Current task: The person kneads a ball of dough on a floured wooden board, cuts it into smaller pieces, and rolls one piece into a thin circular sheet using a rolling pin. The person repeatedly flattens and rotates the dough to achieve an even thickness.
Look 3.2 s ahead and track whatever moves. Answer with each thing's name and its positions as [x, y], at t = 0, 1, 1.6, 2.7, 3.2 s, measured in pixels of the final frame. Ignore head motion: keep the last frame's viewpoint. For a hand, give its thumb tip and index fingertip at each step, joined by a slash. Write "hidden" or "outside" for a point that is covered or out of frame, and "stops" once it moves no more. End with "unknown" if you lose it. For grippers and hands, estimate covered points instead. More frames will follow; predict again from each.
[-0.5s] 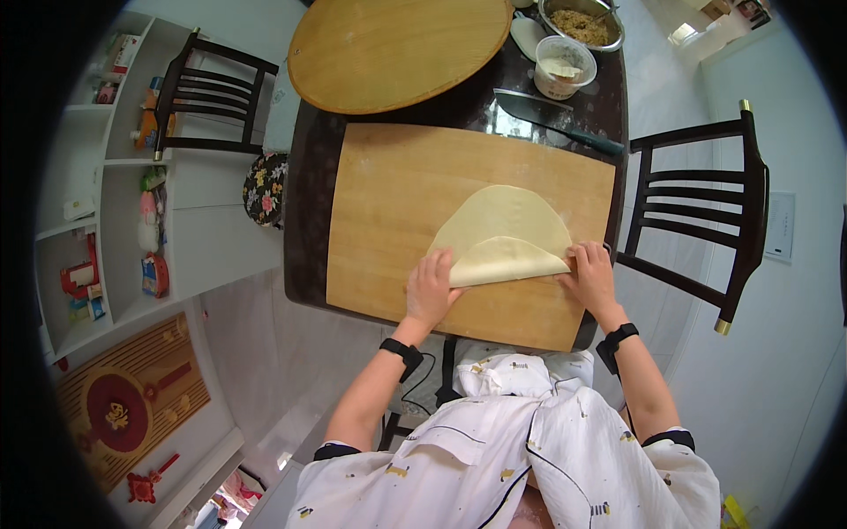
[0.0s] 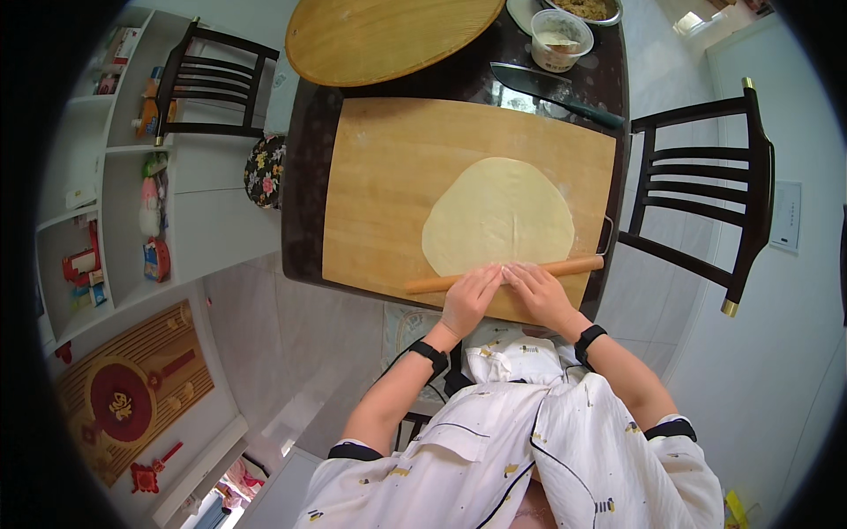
wooden rolling pin: [504, 274] [495, 210] [494, 200] [479, 281] [513, 215]
thin round dough sheet: [499, 220] [491, 202] [496, 192] [485, 222] [484, 231]
left hand: [494, 289]/[499, 268] [507, 199]/[494, 170] [460, 187]/[440, 155] [401, 302]/[408, 299] [407, 243]/[407, 245]
right hand: [514, 290]/[508, 263] [502, 192]/[514, 159] [536, 170]/[565, 138] [556, 297]/[551, 284] [555, 296]/[560, 281]

